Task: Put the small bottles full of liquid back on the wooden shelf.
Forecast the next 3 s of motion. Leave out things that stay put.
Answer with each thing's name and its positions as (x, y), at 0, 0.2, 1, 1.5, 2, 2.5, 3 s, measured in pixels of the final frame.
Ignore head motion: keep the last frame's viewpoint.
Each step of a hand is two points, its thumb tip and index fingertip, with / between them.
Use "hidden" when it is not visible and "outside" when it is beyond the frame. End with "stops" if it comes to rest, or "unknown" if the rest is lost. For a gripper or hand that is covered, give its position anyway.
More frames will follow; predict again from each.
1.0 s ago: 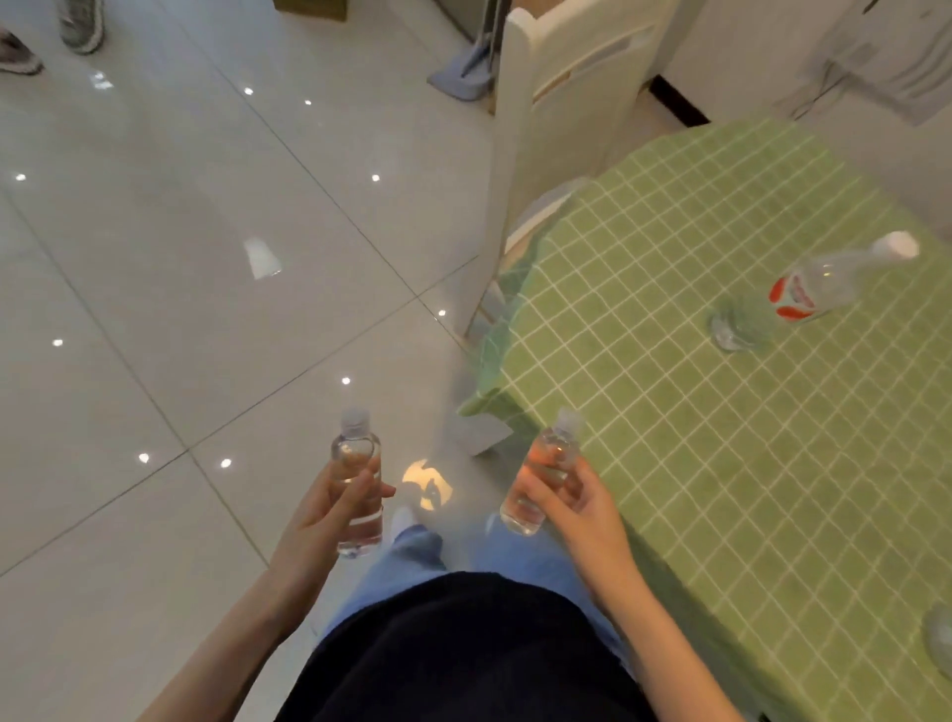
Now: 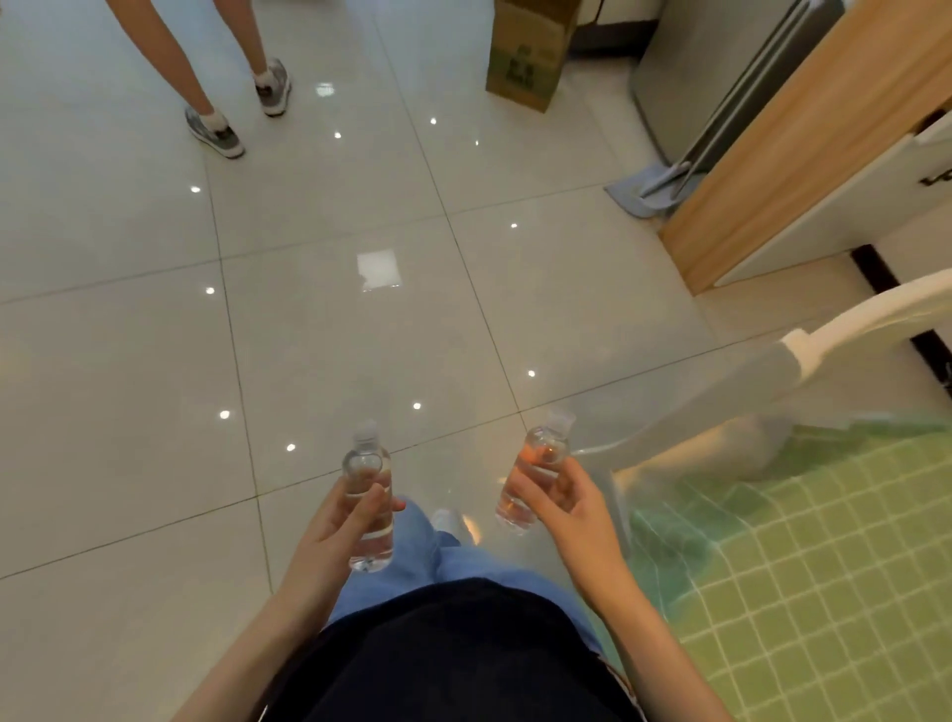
small clear bottle of liquid: (367, 499) (387, 405) (482, 168) (619, 78) (705, 14) outside outside
small clear bottle of liquid: (534, 472) (541, 409) (603, 194) (712, 116) (772, 70) (822, 43) (924, 30)
left hand: (380, 486)/(392, 477) (397, 390)/(411, 389) (491, 161)/(502, 171) (628, 70)/(632, 85) (716, 7)/(715, 28) outside/(768, 6) outside
right hand: (511, 482)/(519, 469) (521, 416)/(528, 398) (585, 190)/(593, 190) (693, 117)/(703, 109) (756, 68)/(768, 64) (808, 40)/(819, 39) (908, 28)/(923, 24)

